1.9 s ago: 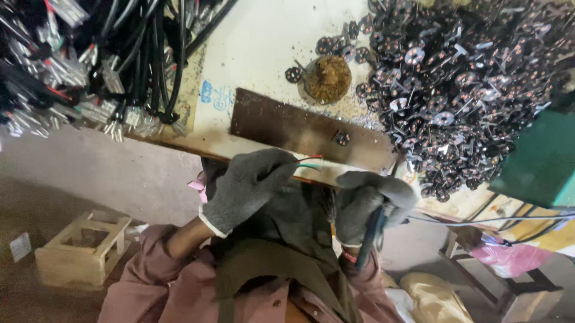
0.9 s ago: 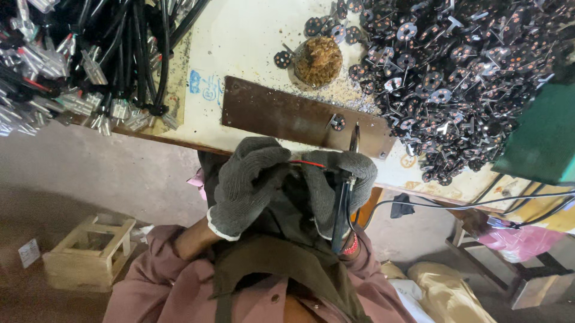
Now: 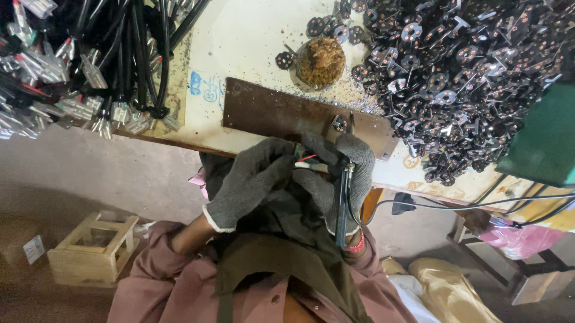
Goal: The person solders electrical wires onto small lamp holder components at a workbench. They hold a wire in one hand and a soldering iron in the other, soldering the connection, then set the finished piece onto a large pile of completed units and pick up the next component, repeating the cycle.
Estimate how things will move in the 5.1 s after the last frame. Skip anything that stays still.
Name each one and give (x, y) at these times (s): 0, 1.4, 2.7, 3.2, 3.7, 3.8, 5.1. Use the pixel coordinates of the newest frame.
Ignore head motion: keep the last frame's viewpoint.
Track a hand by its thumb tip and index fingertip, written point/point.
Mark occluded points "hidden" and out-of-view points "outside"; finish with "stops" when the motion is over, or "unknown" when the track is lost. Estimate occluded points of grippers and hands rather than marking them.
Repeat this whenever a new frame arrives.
soldering iron with blue handle: (346, 181) (350, 189) (352, 181) (354, 177) (370, 180) (352, 171) (346, 193)
black cable with red and green wires: (297, 159) (302, 163) (302, 163) (305, 163) (293, 101) (301, 74) (306, 133)
small round black lamp holder disc: (340, 123) (340, 123) (340, 123) (340, 123) (340, 123) (337, 127) (309, 127)
left hand: (289, 162)/(295, 155) (292, 180)/(294, 164) (296, 183)/(300, 160) (300, 172)/(300, 174) (292, 110)/(286, 104) (300, 84)/(292, 76) (299, 142)/(299, 133)
right hand: (300, 179)/(342, 147) (306, 172)/(322, 157) (312, 171)/(342, 147) (316, 169)/(345, 149) (344, 150)/(379, 149) (328, 147)/(356, 142) (332, 176)/(337, 164)

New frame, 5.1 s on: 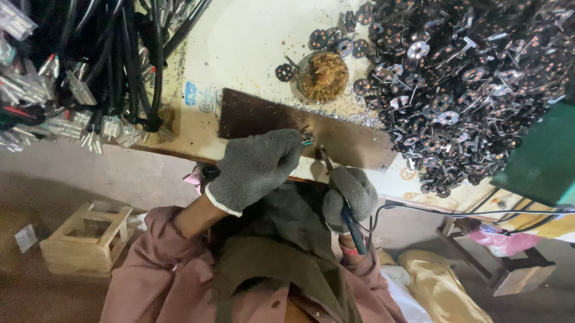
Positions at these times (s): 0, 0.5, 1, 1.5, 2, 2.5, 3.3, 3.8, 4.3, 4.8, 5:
soldering iron with blue handle: (342, 200) (333, 195) (333, 195) (338, 192) (341, 192) (339, 193) (343, 194) (371, 208) (351, 192) (313, 189) (317, 205)
left hand: (297, 151)/(297, 141) (297, 153)/(295, 142) (298, 156)/(296, 148) (300, 150)/(294, 149) (302, 158)/(297, 151) (302, 155)/(296, 149) (304, 153)/(296, 149) (293, 151)/(291, 148) (303, 158)/(293, 155) (303, 146)/(290, 142) (301, 140)/(291, 139)
right hand: (329, 183)/(334, 170) (316, 187)/(323, 175) (320, 183)/(328, 171) (321, 177)/(330, 168) (322, 180)/(330, 170) (321, 180)/(329, 168) (326, 178)/(334, 169) (354, 192)/(348, 186) (333, 171)/(346, 165) (294, 181)/(310, 165) (292, 186)/(305, 175)

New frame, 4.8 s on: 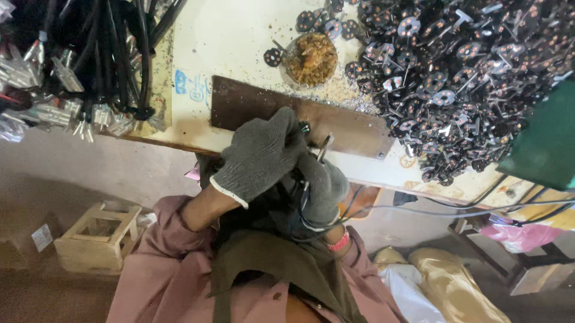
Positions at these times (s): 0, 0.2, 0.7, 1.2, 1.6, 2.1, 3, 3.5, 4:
soldering iron with blue handle: (311, 180) (316, 197) (343, 183) (357, 179) (368, 173) (342, 173) (334, 166) (350, 169) (336, 182)
black cable with red and green wires: (302, 132) (298, 128) (295, 148) (306, 149) (286, 65) (290, 143) (302, 130) stops
small round black lamp holder disc: (305, 128) (301, 125) (297, 119) (298, 134) (265, 30) (284, 119) (306, 125) stops
left hand: (299, 136)/(286, 132) (297, 130)/(287, 129) (286, 163)/(297, 141) (299, 157)/(300, 150) (285, 78)/(277, 64) (283, 144)/(280, 137) (297, 145)/(295, 126) (298, 129)/(295, 121) (300, 133)/(296, 122)
right hand: (292, 173)/(308, 156) (290, 178)/(303, 166) (307, 164)/(331, 151) (316, 160)/(353, 144) (338, 144)/(370, 141) (312, 148)/(334, 139) (307, 145)/(330, 130) (327, 147)/(328, 135) (318, 171)/(326, 157)

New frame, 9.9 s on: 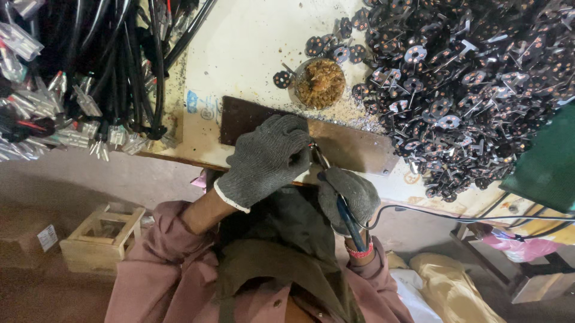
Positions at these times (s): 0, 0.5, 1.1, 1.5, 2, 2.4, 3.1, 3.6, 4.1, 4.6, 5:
soldering iron with blue handle: (340, 197) (338, 198) (386, 197) (384, 181) (369, 164) (363, 172) (369, 172) (374, 216) (331, 175) (372, 175) (367, 173)
black cable with red and green wires: (311, 146) (311, 146) (311, 142) (293, 134) (294, 126) (298, 123) (297, 133) (316, 148) (313, 145) hidden hidden
small round black lamp holder disc: (314, 145) (313, 145) (313, 141) (295, 134) (299, 125) (302, 122) (311, 137) (318, 148) hidden hidden hidden
small round black lamp holder disc: hidden hidden hidden hidden (341, 129) (349, 142) (345, 139) (340, 136) stops
left hand: (305, 150)/(303, 143) (306, 153)/(304, 143) (309, 145)/(304, 141) (290, 142)/(284, 139) (302, 133)/(291, 124) (296, 127)/(288, 120) (298, 135)/(287, 132) (313, 152)/(309, 148) (301, 164)/(307, 147) (507, 24)/outside (194, 58)/(168, 45)
right hand: (324, 184)/(331, 174) (323, 184)/(331, 174) (382, 204)/(379, 180) (354, 146)/(367, 136) (341, 127)/(350, 117) (335, 145)/(373, 133) (352, 146)/(362, 134) (357, 184)/(361, 177) (329, 156)/(336, 152) (356, 152)/(364, 146) (350, 150)/(359, 142)

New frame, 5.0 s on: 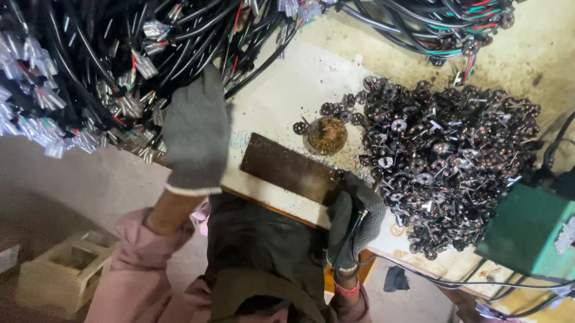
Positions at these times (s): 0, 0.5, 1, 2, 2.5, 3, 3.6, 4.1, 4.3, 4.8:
soldering iron with blue handle: (358, 220) (337, 240) (379, 263) (345, 243) (342, 242) (348, 240) (353, 238) (341, 224) (348, 226) (351, 247)
small round black lamp holder disc: (339, 176) (339, 176) (339, 176) (339, 176) (339, 176) (339, 176) (339, 176) (329, 182) (328, 182) (312, 181)
black cable with red and green wires: hidden (322, 170) (298, 199) (296, 203) (297, 214) (301, 215) (307, 211) (305, 148) (304, 153) (306, 182)
left hand: (235, 104)/(219, 92) (308, 169)/(317, 186) (294, 205)/(293, 197) (287, 207)/(292, 191) (286, 217)/(293, 205) (295, 220)/(295, 212) (302, 214)/(302, 209) (313, 150)/(308, 142) (299, 158)/(297, 150) (302, 187)/(299, 182)
right hand: (345, 197)/(353, 191) (332, 240)/(356, 217) (368, 228)/(367, 217) (312, 216)/(345, 212) (303, 222)/(333, 206) (315, 214)/(338, 206) (311, 217)/(333, 207) (317, 196)/(344, 192) (328, 196)/(351, 194) (337, 227)/(340, 215)

